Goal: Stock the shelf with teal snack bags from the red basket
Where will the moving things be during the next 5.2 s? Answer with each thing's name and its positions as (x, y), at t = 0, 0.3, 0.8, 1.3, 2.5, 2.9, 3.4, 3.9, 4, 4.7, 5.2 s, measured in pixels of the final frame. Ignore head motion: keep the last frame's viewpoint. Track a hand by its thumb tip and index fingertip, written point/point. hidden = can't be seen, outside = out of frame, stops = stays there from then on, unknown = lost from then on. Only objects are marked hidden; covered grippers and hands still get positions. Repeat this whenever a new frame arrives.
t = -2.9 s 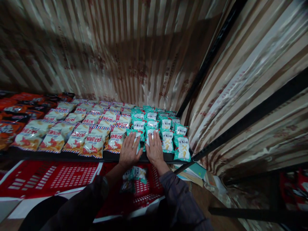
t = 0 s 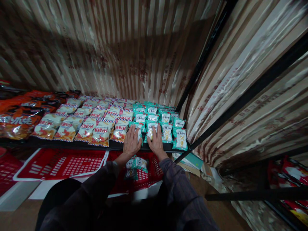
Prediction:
left hand: (141, 138)/(139, 127) (142, 138)/(139, 128) (140, 142)/(138, 131) (143, 132)/(143, 123) (145, 109)/(144, 106) (145, 108)/(144, 105) (149, 112)/(147, 107) (153, 125)/(154, 122) (153, 126)/(154, 122) (140, 140)/(139, 131) (139, 138)/(139, 129)
right hand: (149, 136)/(153, 126) (149, 137)/(152, 127) (149, 139)/(152, 129) (151, 137)/(154, 128) (146, 110)/(146, 106) (148, 109)/(149, 105) (154, 116)/(153, 111) (157, 129)/(157, 123) (158, 130)/(157, 124) (157, 136)/(156, 128) (155, 137)/(154, 130)

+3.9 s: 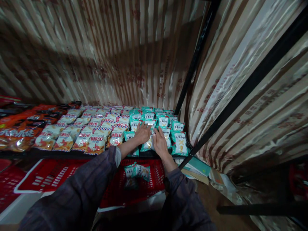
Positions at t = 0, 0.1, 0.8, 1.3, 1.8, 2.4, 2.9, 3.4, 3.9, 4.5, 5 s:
teal snack bag: (131, 142) (131, 142) (132, 142) (133, 140) (133, 137) (134, 138) (139, 135) stops
teal snack bag: (180, 144) (180, 144) (180, 144) (180, 144) (180, 144) (180, 144) (179, 140) (179, 139) (177, 136) (177, 134) (176, 132)
left hand: (150, 130)/(152, 126) (150, 131)/(151, 126) (137, 147)/(135, 137) (135, 145)/(134, 135) (136, 143)/(134, 134) (138, 145)/(134, 135) (162, 150)/(166, 142) (169, 144)/(170, 136) (168, 145)/(170, 137) (168, 145)/(170, 136) (170, 140)/(172, 131)
right hand: (154, 134)/(153, 128) (155, 135)/(154, 129) (153, 142)/(153, 133) (152, 143)/(151, 135) (150, 142)/(149, 134) (157, 142)/(157, 134) (174, 140)/(179, 132) (174, 140)/(182, 132) (174, 137)/(182, 130) (173, 134)/(180, 127) (173, 134)/(179, 125)

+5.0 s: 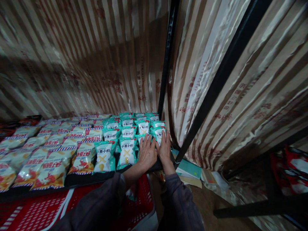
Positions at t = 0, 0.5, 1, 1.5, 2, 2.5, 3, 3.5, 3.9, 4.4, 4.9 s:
teal snack bag: (144, 145) (145, 145) (147, 151) stops
left hand: (154, 150)/(155, 139) (153, 145)/(154, 135) (154, 131)/(154, 124) (160, 124)/(159, 125) (159, 124)/(158, 124) (145, 129)/(149, 130) (147, 136)/(150, 136) (151, 134)/(152, 133) (151, 135)/(152, 134) (145, 133)/(147, 133) (141, 137)/(144, 136)
right hand: (157, 141)/(163, 131) (157, 139)/(161, 129) (156, 140)/(162, 129) (155, 140)/(163, 129) (156, 140)/(164, 129) (157, 140)/(163, 131) (157, 142)/(155, 135) (157, 141)/(157, 132) (157, 141)/(158, 132) (157, 141)/(159, 133) (156, 144)/(155, 134)

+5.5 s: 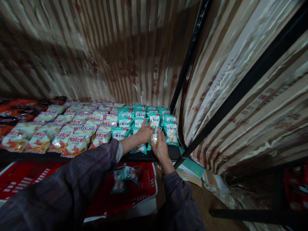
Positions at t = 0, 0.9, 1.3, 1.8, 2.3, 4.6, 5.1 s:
teal snack bag: (132, 174) (132, 174) (132, 174) (132, 174) (132, 174) (132, 180) (128, 182)
left hand: (150, 136)/(153, 132) (151, 130)/(155, 126) (154, 131)/(158, 127) (156, 133)/(160, 126) (155, 134)/(158, 128) unknown
right hand: (152, 141)/(158, 129) (153, 138)/(157, 128) (152, 139)/(157, 129) (153, 140)/(159, 128) (154, 140)/(159, 129) (132, 179)/(132, 176) (129, 173)/(131, 172)

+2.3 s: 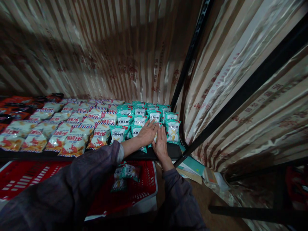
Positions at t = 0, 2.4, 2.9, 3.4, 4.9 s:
teal snack bag: (131, 172) (130, 178) (125, 181) (108, 192) (99, 187)
right hand: (153, 138)/(159, 127) (132, 177)/(132, 173) (128, 172)/(131, 170) (128, 180)/(130, 180) (117, 195)/(123, 195)

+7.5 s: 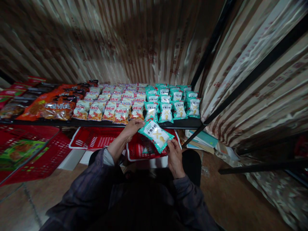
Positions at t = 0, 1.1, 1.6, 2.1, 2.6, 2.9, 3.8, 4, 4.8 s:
left hand: (147, 123)/(144, 125) (146, 123)/(143, 124) (143, 126)/(139, 126) (142, 126)/(138, 125) (141, 123)/(140, 124) (141, 121)/(141, 124) (144, 124)/(142, 124) (144, 126)/(143, 126) (152, 122)/(148, 126)
right hand: (168, 140)/(169, 140) (165, 140)/(168, 139) (163, 141)/(167, 140) (163, 144)/(165, 143) (162, 149)/(158, 148) (160, 150)/(154, 149) (164, 144)/(167, 143) (165, 144)/(167, 145) (168, 146)/(169, 148)

